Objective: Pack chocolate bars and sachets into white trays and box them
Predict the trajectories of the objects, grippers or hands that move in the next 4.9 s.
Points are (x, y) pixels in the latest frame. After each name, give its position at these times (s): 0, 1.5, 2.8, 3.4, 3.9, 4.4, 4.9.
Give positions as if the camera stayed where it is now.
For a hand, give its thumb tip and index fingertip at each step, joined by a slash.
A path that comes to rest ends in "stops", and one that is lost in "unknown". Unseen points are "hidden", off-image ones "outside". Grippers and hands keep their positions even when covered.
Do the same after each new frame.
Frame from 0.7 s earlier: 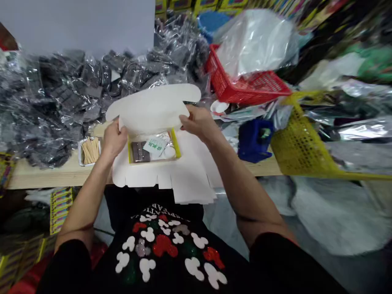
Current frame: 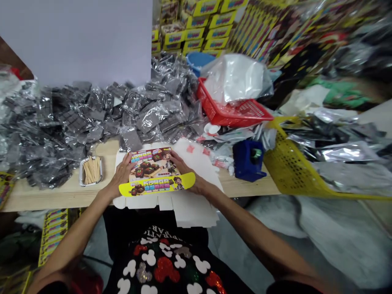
yellow printed chocolate box: (153, 170) (150, 160) (159, 151) (160, 150) (163, 154) (159, 157) (160, 156)
left hand: (138, 182)/(136, 164) (126, 154)/(119, 146) (156, 157)/(161, 148) (163, 155)/(167, 147) (166, 157)/(169, 153) (167, 163)/(168, 162) (177, 156)/(172, 154)
right hand: (171, 181)/(169, 156) (176, 162)/(170, 154) (178, 153)/(165, 146) (263, 162)/(258, 163) (258, 174)/(263, 179) (173, 159)/(178, 141) (172, 158)/(185, 141)

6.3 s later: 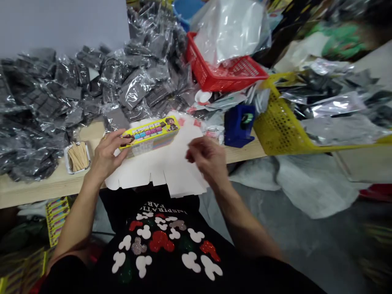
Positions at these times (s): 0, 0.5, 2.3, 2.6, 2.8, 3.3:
yellow printed chocolate box: (149, 135) (150, 134) outside outside stops
white and yellow folding box: (150, 165) (150, 165) (150, 165) (150, 165) (150, 165) (148, 155)
left hand: (129, 148)/(130, 140) (129, 149)/(135, 143) outside outside (63, 177)/(64, 171) (115, 156)/(109, 158)
right hand: (190, 148)/(190, 147) (135, 140)/(146, 120) unknown

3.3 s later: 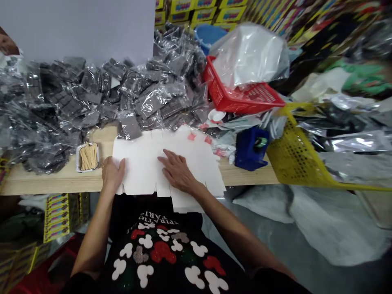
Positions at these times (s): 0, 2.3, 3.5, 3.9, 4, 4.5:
white and yellow folding box: (156, 163) (171, 153) (136, 161) (144, 160) (142, 157) (141, 158)
left hand: (123, 160)/(116, 161) (167, 157)/(153, 144) (130, 189)/(130, 150) (131, 155)/(122, 161) (127, 161)/(123, 161) (129, 162)/(125, 146)

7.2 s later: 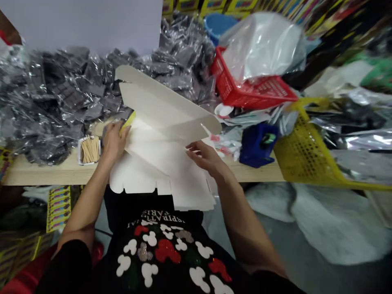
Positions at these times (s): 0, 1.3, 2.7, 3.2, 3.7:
white and yellow folding box: (159, 139) (178, 146) (145, 136) (146, 128) (153, 129)
right hand: (187, 152)/(189, 150) (188, 160)/(186, 160) (157, 141)/(161, 135) (173, 169)/(166, 171) (141, 209)/(134, 209)

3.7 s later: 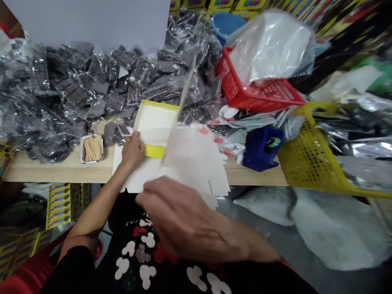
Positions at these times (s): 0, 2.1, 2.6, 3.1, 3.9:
white and yellow folding box: (158, 129) (168, 152) (159, 153) (154, 158) (154, 158)
left hand: (142, 142)/(138, 133) (147, 176)/(139, 163) (150, 173)/(146, 174) (102, 155)/(103, 152) (88, 146)/(84, 145)
right hand: (145, 210)/(137, 210) (252, 139)/(235, 127) unknown

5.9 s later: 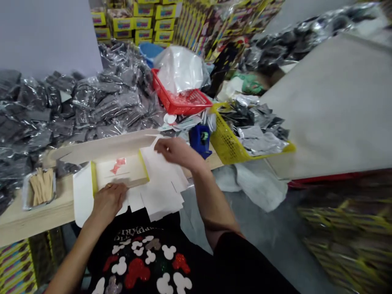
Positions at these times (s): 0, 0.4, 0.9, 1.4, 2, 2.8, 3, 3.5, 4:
small white plastic cup: (170, 119) (166, 116) (168, 117) (166, 116) (130, 179) (124, 199) (127, 193) (132, 180) hidden
left hand: (121, 190)/(124, 191) (121, 189)/(124, 191) (121, 186)/(121, 188) (122, 186)/(122, 187) (133, 174)/(132, 167) (120, 202)/(117, 183) (68, 180)/(68, 174) (2, 129)/outside outside
right hand: (156, 148)/(154, 152) (165, 118)/(173, 114) (167, 117)/(175, 115) (167, 119)/(165, 118) (141, 185)/(136, 173) (114, 214)/(102, 208) (128, 184)/(126, 183) (140, 177)/(133, 174) (122, 193)/(110, 192)

